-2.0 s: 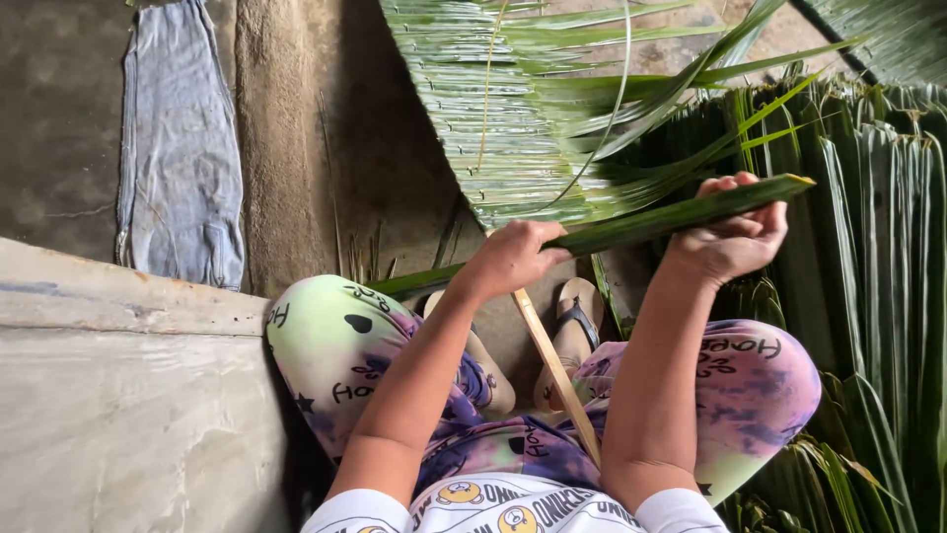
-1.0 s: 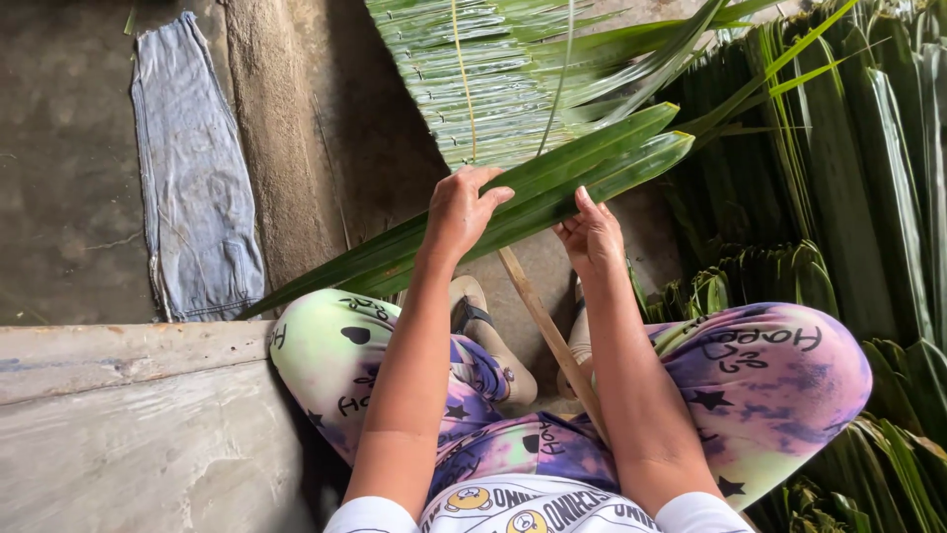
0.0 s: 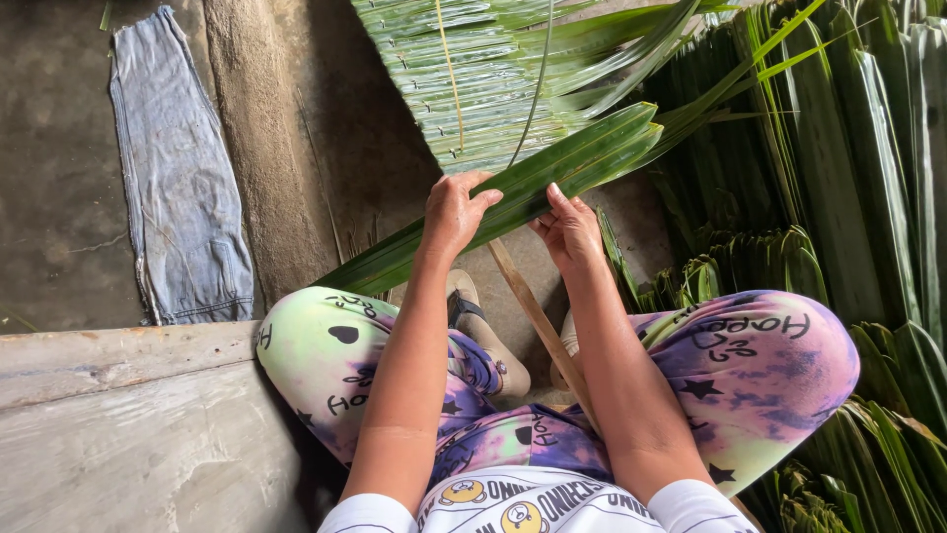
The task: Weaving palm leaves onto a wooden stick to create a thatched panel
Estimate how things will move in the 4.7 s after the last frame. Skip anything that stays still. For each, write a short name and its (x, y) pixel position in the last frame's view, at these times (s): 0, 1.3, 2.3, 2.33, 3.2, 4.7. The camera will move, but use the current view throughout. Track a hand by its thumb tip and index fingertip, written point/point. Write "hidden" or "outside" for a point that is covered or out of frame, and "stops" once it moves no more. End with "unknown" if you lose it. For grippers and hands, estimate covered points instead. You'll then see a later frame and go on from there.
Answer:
pair of long green palm leaves: (511, 197) (510, 200) (483, 229) (484, 228) stops
left hand: (498, 194)/(493, 177) (494, 199)/(489, 182) (460, 225)/(453, 216) (459, 224)/(453, 215) (463, 223)/(460, 212) (475, 223)/(456, 235)
right hand: (551, 187)/(547, 188) (535, 191)/(538, 193) (520, 210)/(532, 219) (519, 209)/(532, 218) (510, 211)/(515, 222) (492, 218)/(507, 230)

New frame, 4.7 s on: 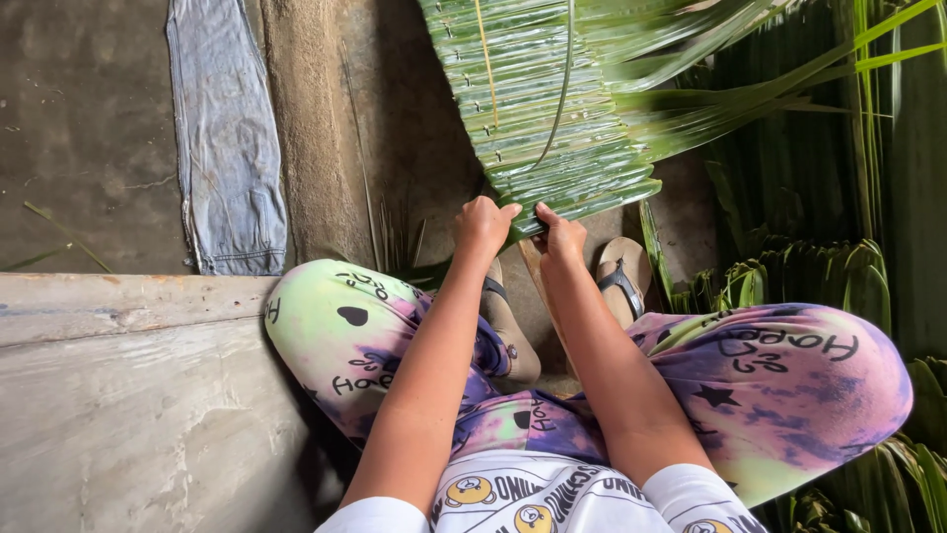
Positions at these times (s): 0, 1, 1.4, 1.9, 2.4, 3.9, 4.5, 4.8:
thatched palm panel on wooden stick: (540, 89) (540, 89) (534, 71) (534, 73) (526, 74) stops
pair of long green palm leaves: (533, 213) (570, 199) (575, 199) (565, 202) (552, 201) (541, 203) stops
left hand: (516, 208)/(494, 218) (530, 189)/(520, 191) (529, 192)/(518, 195) (530, 196)/(517, 199) (504, 187)/(515, 211) (491, 189)/(500, 208) (493, 186)/(495, 198) (506, 185)/(498, 195)
right hand: (535, 202)/(549, 216) (581, 174)/(587, 185) (597, 163)/(594, 177) (587, 163)/(589, 185) (592, 180)/(598, 201) (585, 189)/(589, 209) (586, 171)/(585, 192) (584, 180)/(592, 203)

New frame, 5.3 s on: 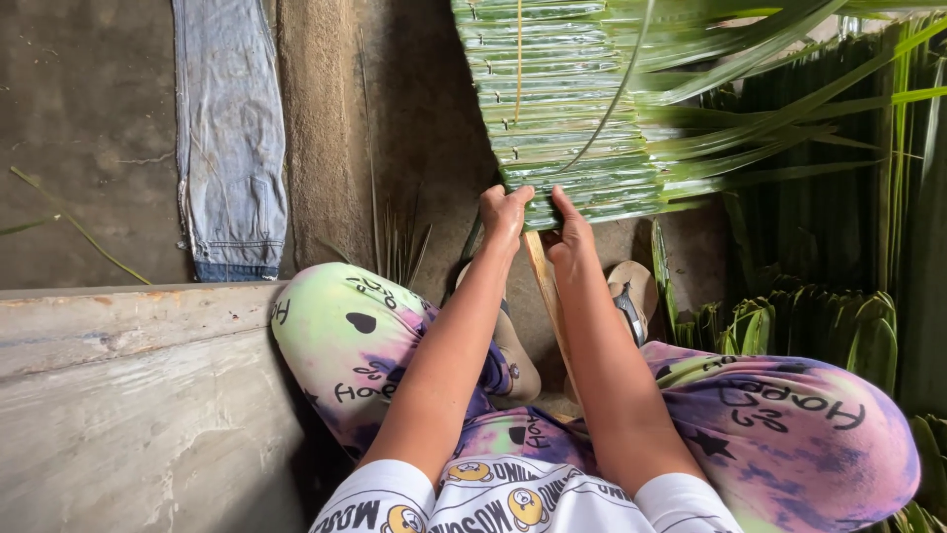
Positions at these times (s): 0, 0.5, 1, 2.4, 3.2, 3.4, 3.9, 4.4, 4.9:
thatched palm panel on wooden stick: (565, 96) (557, 79) (562, 84) (554, 89) (555, 83) (552, 85) (548, 78) (548, 86) (542, 87)
thin stitching strip: (648, 18) (648, 18) outside (652, 134) (617, 4) (602, 18) (633, 35) (614, 56) (608, 109)
left hand: (531, 191)/(521, 199) (515, 108)/(503, 102) (522, 56)/(527, 51) (528, 187)/(521, 187) (496, 201)/(510, 200) (518, 271)/(518, 277) (504, 226)/(510, 215) (526, 244)/(527, 243) (512, 225)/(518, 235)

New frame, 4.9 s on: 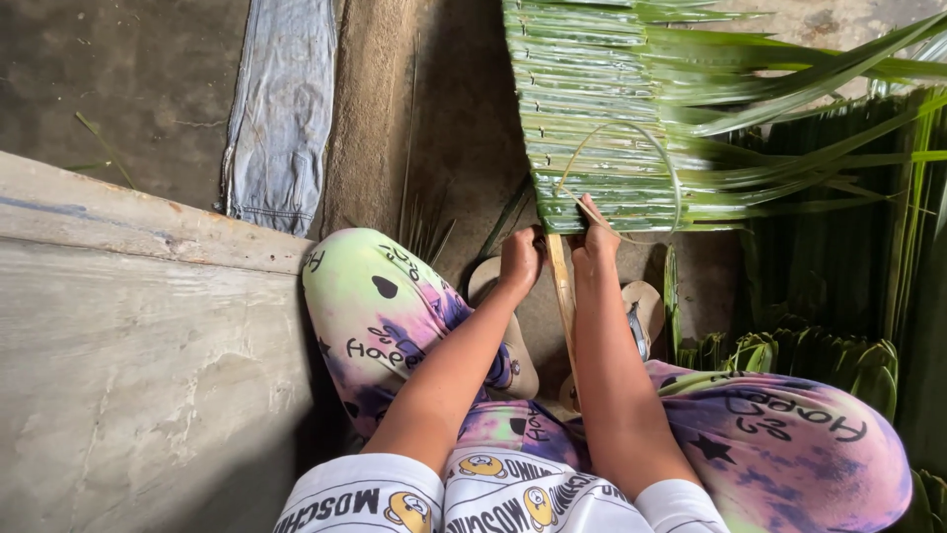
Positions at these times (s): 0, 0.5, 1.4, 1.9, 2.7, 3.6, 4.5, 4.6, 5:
thin stitching strip: (651, 136) (657, 139) (645, 134) (640, 132) hidden (584, 111) (617, 102) (629, 75) (721, 227)
left hand: (539, 237)/(544, 247) (536, 232)/(545, 238) (535, 227)/(545, 225) (589, 198)/(579, 195) unknown
right hand: (581, 189)/(579, 198) (583, 192)/(583, 205) (584, 194)/(586, 207) (583, 195)/(589, 212) (578, 204)/(577, 219) (575, 197)/(580, 216) (593, 196)/(600, 219) (589, 196)/(598, 220) (582, 201)/(593, 223)

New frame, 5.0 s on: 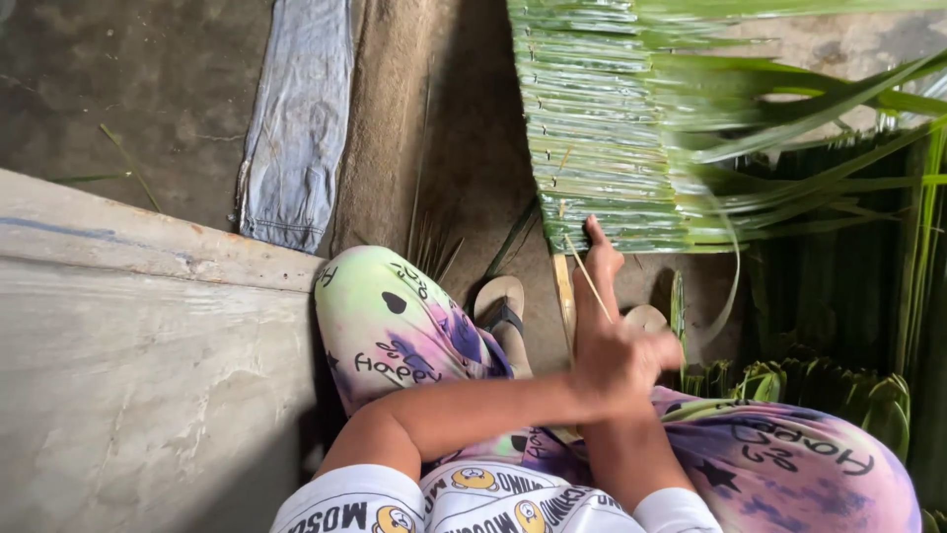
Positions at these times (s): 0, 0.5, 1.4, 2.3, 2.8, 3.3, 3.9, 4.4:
thatched palm panel on wooden stick: (599, 121) (596, 116) (600, 115) (637, 93) (639, 87) (634, 135) stops
pair of long green palm leaves: (604, 237) (605, 240) (607, 243) (627, 221) (636, 226) (624, 259) stops
thin stitching strip: (732, 244) (692, 89) (786, 196) (811, 260) stops
left hand: (670, 348)/(674, 351) (608, 271)/(620, 255) (633, 333)/(635, 331) (592, 217)/(577, 206) (590, 210)/(577, 203) (550, 211)/(547, 207) (534, 207)/(538, 199) (526, 207)/(536, 200)
right hand: (592, 217)/(603, 239) (601, 205)/(604, 222) (593, 224)/(595, 242) (653, 229)/(626, 243) (899, 360)/(927, 321) outside outside outside

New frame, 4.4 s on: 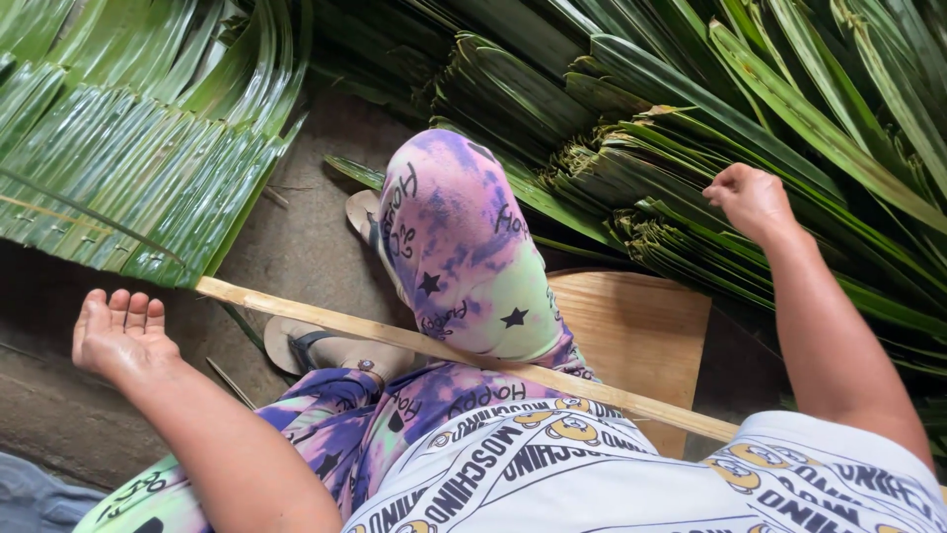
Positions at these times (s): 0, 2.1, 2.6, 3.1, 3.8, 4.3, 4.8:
left hand: (98, 308)/(102, 292) (41, 317)/(37, 305) outside outside (208, 303)/(207, 303) stops
right hand: (708, 195)/(709, 193) (673, 145)/(663, 131) unknown

